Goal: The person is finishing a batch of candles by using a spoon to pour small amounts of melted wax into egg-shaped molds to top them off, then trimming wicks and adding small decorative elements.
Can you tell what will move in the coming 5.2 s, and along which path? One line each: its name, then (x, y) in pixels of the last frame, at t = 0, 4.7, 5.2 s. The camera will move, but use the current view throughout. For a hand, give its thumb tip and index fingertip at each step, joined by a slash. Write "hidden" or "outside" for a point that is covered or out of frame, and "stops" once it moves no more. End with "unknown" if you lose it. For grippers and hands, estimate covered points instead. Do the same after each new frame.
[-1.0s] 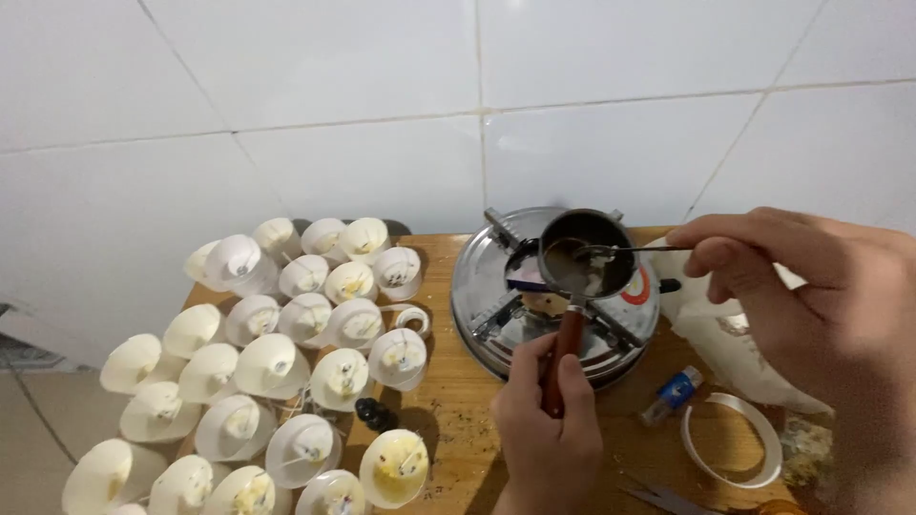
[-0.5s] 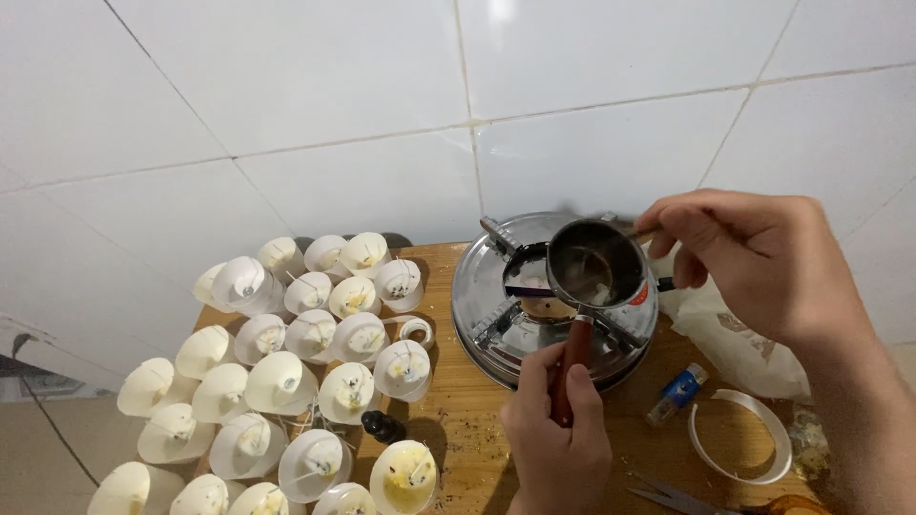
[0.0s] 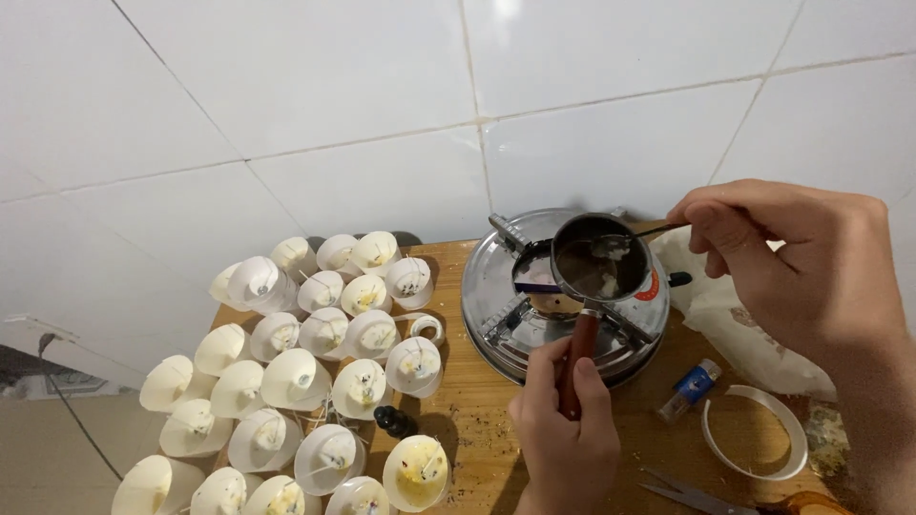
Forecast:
long metal spoon: (655, 230) (654, 260) (654, 260)

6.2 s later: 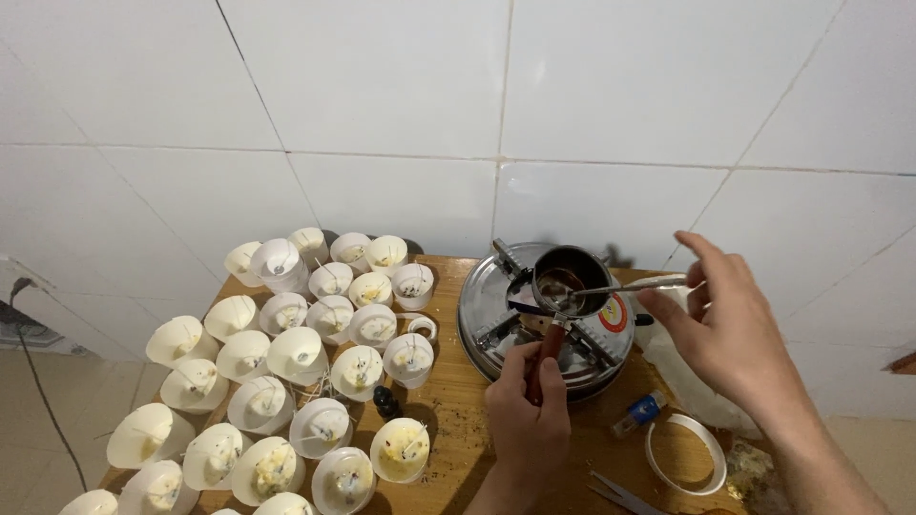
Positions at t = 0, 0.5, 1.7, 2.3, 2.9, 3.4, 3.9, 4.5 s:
long metal spoon: (620, 288) (616, 294) (617, 274) (611, 292) (609, 295) (614, 291) (618, 282) (616, 266)
right hand: (647, 293)/(678, 233) (634, 282)/(631, 284) (652, 263)/(627, 271) (638, 271)/(621, 284) (638, 276)/(620, 289) (643, 272)/(628, 284) (650, 265)/(634, 275) (654, 265)/(630, 270)

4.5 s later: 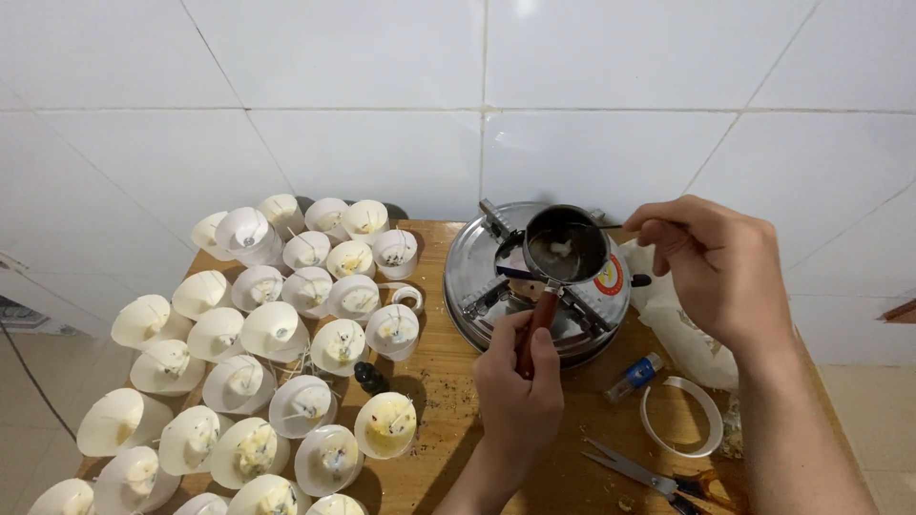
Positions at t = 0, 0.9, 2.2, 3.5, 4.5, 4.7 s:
small steel pot with wooden handle: (563, 256) (557, 253) (569, 264) (527, 440) (507, 475) (507, 474)
long metal spoon: (613, 226) (608, 234) (618, 243) (565, 399) (511, 447) (515, 472)
left hand: (542, 333)/(546, 324) (536, 330)/(541, 319) (546, 337)/(551, 328) outside outside outside
right hand: (654, 223)/(627, 231) (662, 225)/(633, 233) (656, 221)/(632, 233) (600, 367)/(590, 366) (516, 437)/(517, 441) (514, 448)/(521, 459)

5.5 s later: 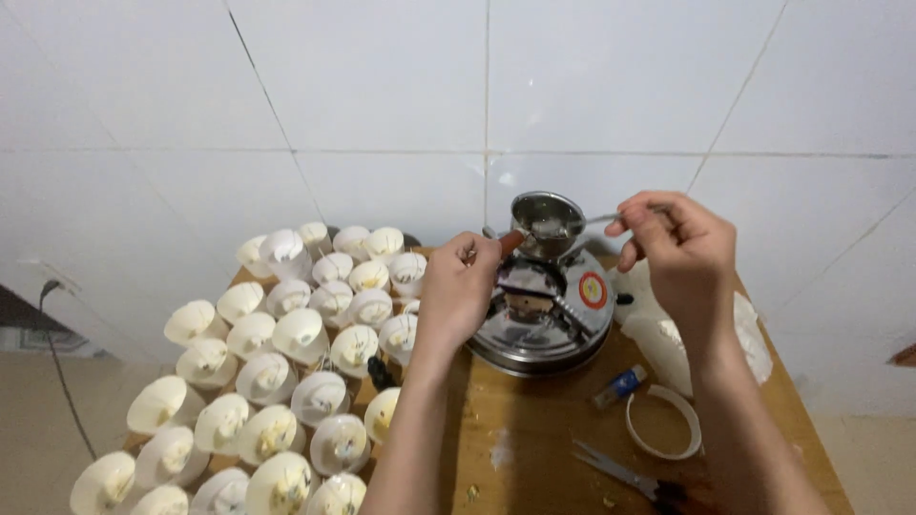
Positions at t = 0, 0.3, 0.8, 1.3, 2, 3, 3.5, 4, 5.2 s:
small steel pot with wooden handle: (544, 227) (539, 210) (550, 224) (555, 214) (557, 212) (556, 219) (556, 218) (561, 217) (568, 221)
long metal spoon: (598, 219) (585, 215) (606, 208) (615, 207) (626, 213) (604, 220) (616, 216) (612, 216) (608, 206)
left hand: (492, 243)/(500, 275) (486, 225)/(496, 256) (495, 233)/(497, 268) (498, 235)/(516, 257) (498, 235)/(509, 255) (490, 234)/(511, 246) (487, 231)/(508, 248) (489, 235)/(512, 247) (496, 235)/(507, 259)
right hand: (628, 209)/(622, 214) (616, 205)/(607, 210) (634, 190)/(622, 202) (636, 185)/(622, 204) (660, 183)/(650, 213) (642, 183)/(620, 217) (654, 179)/(630, 215) (647, 183)/(622, 217) (650, 182)/(632, 210)

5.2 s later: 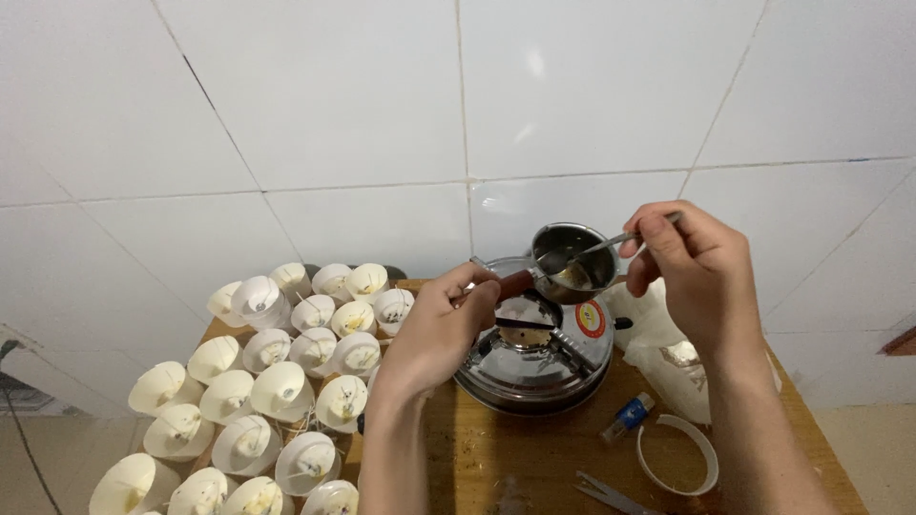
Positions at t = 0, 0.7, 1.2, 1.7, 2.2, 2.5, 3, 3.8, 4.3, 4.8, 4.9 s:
small steel pot with wooden handle: (568, 265) (556, 260) (552, 250) (552, 260) (551, 252) (553, 256) (557, 265) (552, 255) stops
long metal spoon: (607, 243) (612, 235) (605, 236) (623, 225) (605, 244) (626, 224) (623, 228) (613, 230) (620, 235) (615, 239) (624, 233)
right hand: (650, 216)/(633, 247) (658, 223)/(636, 245) (662, 212)/(644, 222) (680, 207)/(657, 228) (653, 221)/(637, 228) (695, 196)/(672, 213) (684, 202)/(660, 223) (676, 201)/(658, 218) (675, 210)/(651, 232) (674, 210)/(658, 224) (686, 203)/(667, 221)

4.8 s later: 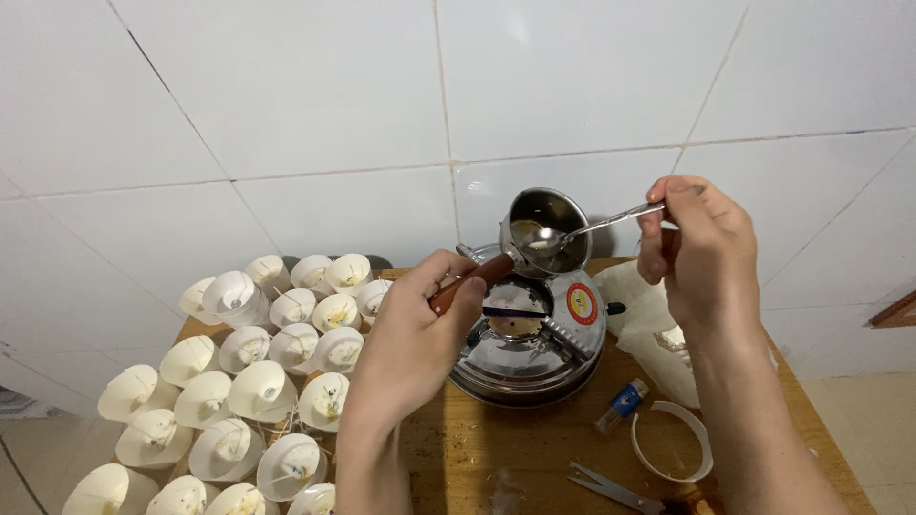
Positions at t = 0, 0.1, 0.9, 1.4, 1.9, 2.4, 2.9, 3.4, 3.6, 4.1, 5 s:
long metal spoon: (608, 220) (618, 214) (611, 232) (624, 212) (605, 225) (632, 205) (620, 229) (630, 207) (644, 204) (647, 207) (626, 228)
right hand: (672, 188)/(655, 203) (686, 179)/(665, 200) (665, 193)/(648, 214) (684, 195)/(654, 215) (659, 190)/(644, 209) (713, 183)/(679, 205) (668, 193)/(649, 220) (710, 172)/(681, 197) (738, 174)/(704, 200) (735, 199)/(697, 216) (665, 193)/(650, 210)

